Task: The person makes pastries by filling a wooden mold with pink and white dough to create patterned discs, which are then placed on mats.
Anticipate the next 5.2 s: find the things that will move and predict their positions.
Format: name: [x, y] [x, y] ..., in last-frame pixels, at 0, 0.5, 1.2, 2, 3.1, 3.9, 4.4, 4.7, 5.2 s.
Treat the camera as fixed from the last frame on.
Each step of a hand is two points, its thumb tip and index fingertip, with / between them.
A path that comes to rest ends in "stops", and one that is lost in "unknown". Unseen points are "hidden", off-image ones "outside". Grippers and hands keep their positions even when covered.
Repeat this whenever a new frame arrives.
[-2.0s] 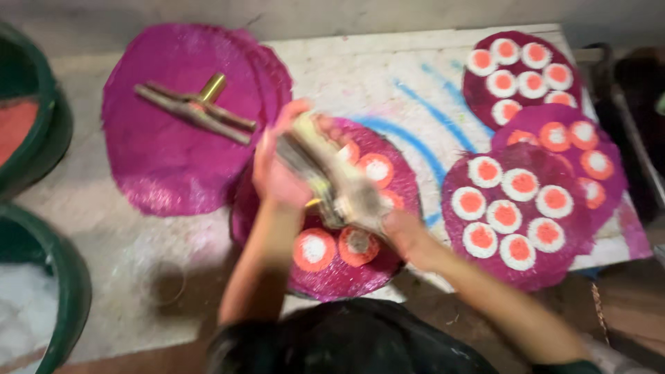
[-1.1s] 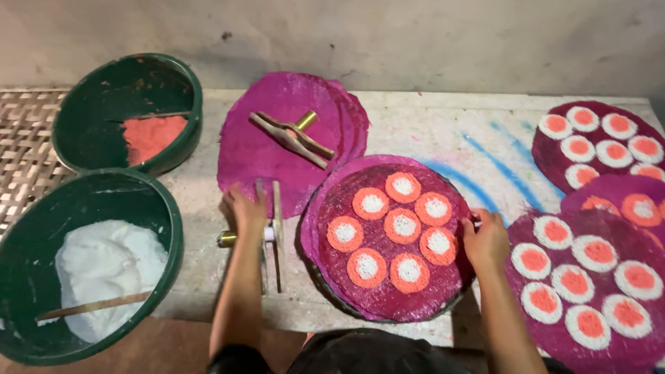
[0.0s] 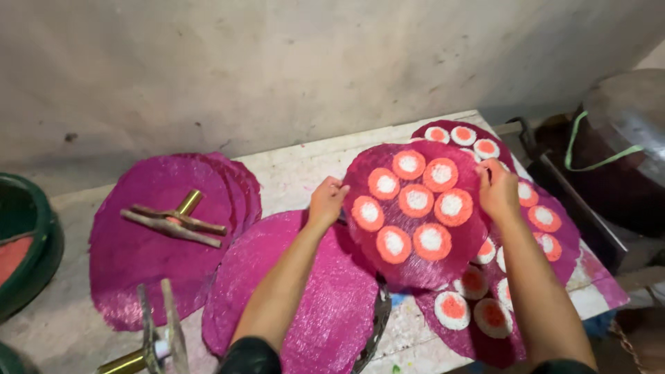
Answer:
wooden dough press with brass nozzle (white dough): [159, 347] [159, 347] [159, 347] [175, 310] [234, 302] [244, 300] [341, 264] [373, 273] outside
magenta mat with eight pink, white-centered discs: [416, 213] [395, 201] stops
thin shaping ring: hidden hidden outside hidden [227, 324] [227, 324] [249, 310] [248, 265] [228, 252]
left hand: [349, 184]/[342, 186] [188, 307]/[179, 295] outside outside [132, 287]/[159, 290] [158, 281]/[175, 287] [257, 339]/[223, 290] [249, 297]/[212, 251] outside
right hand: [478, 165]/[481, 163] [394, 272]/[399, 252] outside outside/[193, 337] [247, 301]/[275, 316] [260, 294]/[291, 313] [367, 292]/[355, 313] [400, 317]/[382, 333] outside

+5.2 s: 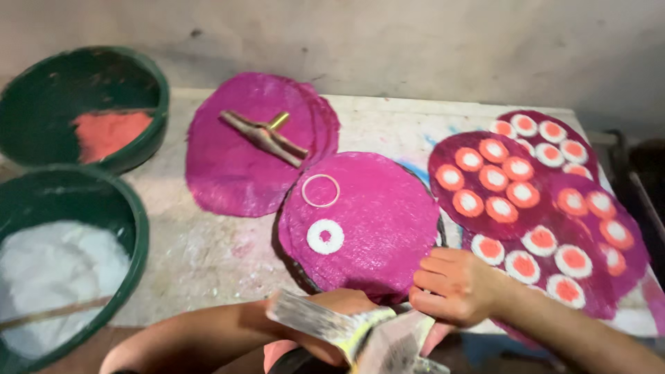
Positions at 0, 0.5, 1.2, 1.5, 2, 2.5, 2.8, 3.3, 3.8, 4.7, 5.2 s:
wooden dough press with brass nozzle (white dough): [369, 338] [223, 344] outside outside outside outside outside outside outside outside outside
wooden spatula for white dough: [54, 314] [54, 314] [54, 314] [33, 276] [34, 297] [24, 260] [9, 237] outside outside [3, 250] [4, 283]
left hand: [363, 353]/[376, 331] [192, 338]/[200, 324] outside outside outside outside outside outside outside outside outside
right hand: [414, 356]/[422, 298] [284, 322]/[300, 307] outside [7, 291]/[6, 287] [28, 297]/[2, 304] outside outside outside outside outside outside

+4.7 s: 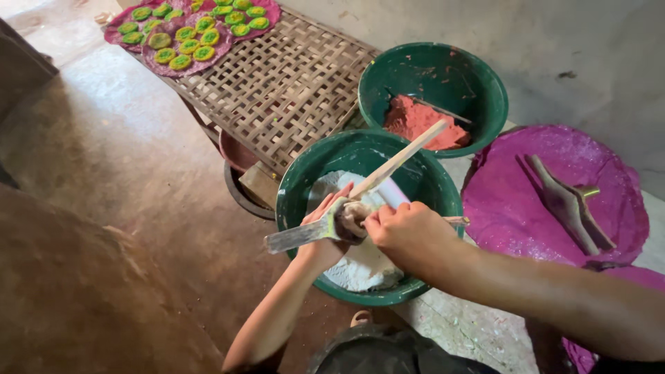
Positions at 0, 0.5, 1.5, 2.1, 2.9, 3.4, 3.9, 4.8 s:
wooden dough press with brass nozzle (white dough): [345, 213] [324, 179] [504, 277] outside outside outside outside outside
thin shaping ring: [629, 307] [629, 307] [629, 307] [629, 307] [655, 344] outside outside outside
wooden spatula for white dough: [416, 220] [362, 227] [339, 263] [339, 263] [339, 263] [339, 263] hidden hidden
left hand: [358, 223]/[354, 191] [333, 188]/[312, 162] [470, 323]/[489, 290] outside [658, 369]/[661, 367] outside outside [650, 236]/[660, 247]
right hand: [387, 227]/[384, 220] [380, 245]/[364, 218] [627, 281]/[567, 190] outside outside outside outside outside

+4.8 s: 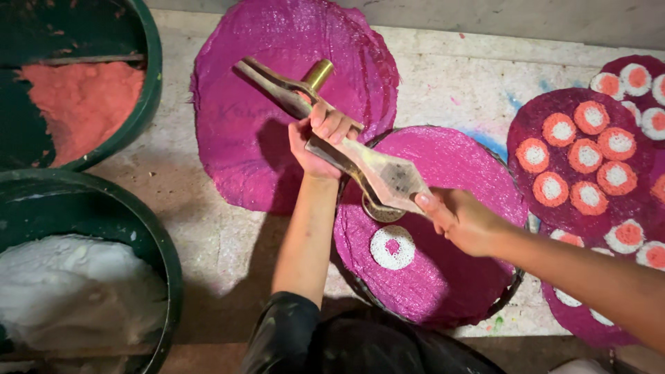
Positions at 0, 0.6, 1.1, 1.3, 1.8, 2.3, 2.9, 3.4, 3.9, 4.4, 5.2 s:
wooden dough press with brass nozzle (white dough): [382, 179] [513, 160] [565, 191] [554, 188] [446, 156] [438, 149] [431, 152] [577, 187] [568, 228] outside outside
thin shaping ring: [383, 203] [384, 197] [405, 176] [413, 171] [417, 168] [417, 168] [417, 168] [424, 164] [466, 227] [470, 343] hidden
left hand: [302, 121]/[314, 128] [384, 192]/[389, 138] [393, 204]/[406, 141] [407, 195]/[415, 135] [364, 83]/[392, 96] [367, 97]/[381, 105] [368, 93]/[383, 103] [425, 187]/[413, 131] [464, 249]/[474, 175] outside outside
right hand: [422, 195]/[426, 218] [563, 191]/[521, 210] [625, 241]/[531, 231] [610, 241]/[527, 231] [487, 162]/[484, 200] [474, 155]/[478, 176] [473, 161]/[478, 188] [616, 229]/[554, 237] [570, 285]/[543, 278] outside outside

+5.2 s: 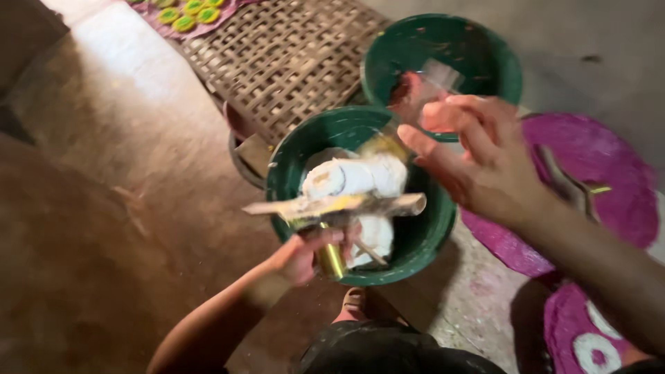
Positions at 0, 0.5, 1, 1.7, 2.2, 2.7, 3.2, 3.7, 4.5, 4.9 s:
wooden dough press with brass nozzle (white dough): [343, 203] [279, 178] [281, 178] [344, 197] [327, 188] [311, 179] [309, 169] [324, 160] [517, 285] outside
wooden spatula for white dough: [368, 251] [338, 197] [365, 236] [388, 195] [389, 193] [390, 189] [389, 180] [383, 193] [322, 239] [322, 239]
left hand: [337, 237]/[348, 224] [293, 184]/[276, 158] [297, 181]/[278, 160] [354, 209]/[346, 175] [343, 201]/[340, 175] [331, 192]/[324, 157] [333, 176]/[314, 143] [332, 176]/[325, 149] [469, 310]/[496, 274] outside
right hand: [448, 166]/[436, 151] [355, 204]/[355, 201] [394, 249]/[362, 232] [404, 206]/[397, 200] [432, 212]/[419, 203] [444, 207]/[422, 189] [414, 197]/[395, 172] [386, 202]/[379, 180] [636, 306]/[599, 209] outside

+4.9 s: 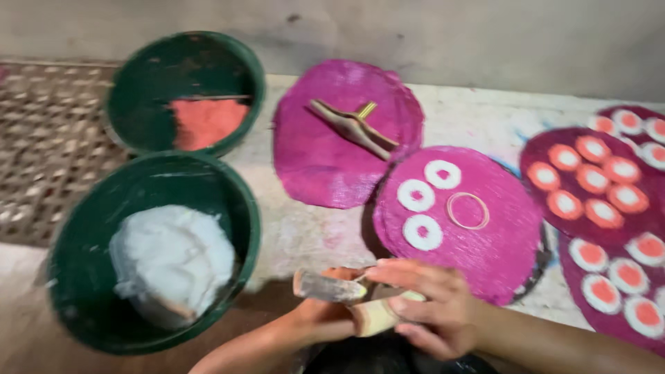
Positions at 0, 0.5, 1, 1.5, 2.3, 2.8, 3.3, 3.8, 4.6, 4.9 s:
wooden dough press with brass nozzle (white dough): [359, 299] [521, 230] [585, 223] [522, 204] [505, 188] [502, 201] [650, 240] [620, 274] [499, 252] [508, 239]
thin shaping ring: [468, 211] [463, 224] [479, 214] [479, 203] [479, 203] [479, 203] [486, 213] [497, 259] stops
left hand: [383, 317]/[384, 294] [481, 234]/[490, 210] [484, 214]/[489, 182] [455, 143]/[466, 144] [448, 132]/[456, 138] [449, 143]/[468, 143] [483, 239]/[477, 181] [495, 290]/[491, 228] [427, 186]/[448, 201] [443, 178]/[458, 194]
right hand: [400, 323]/[393, 305] [542, 297]/[530, 264] [619, 278]/[563, 261] [568, 221]/[557, 261] [538, 200]/[542, 232] [544, 221]/[545, 253] outside/[625, 277] outside/[596, 313] [536, 264]/[537, 298] [545, 253]/[545, 266]

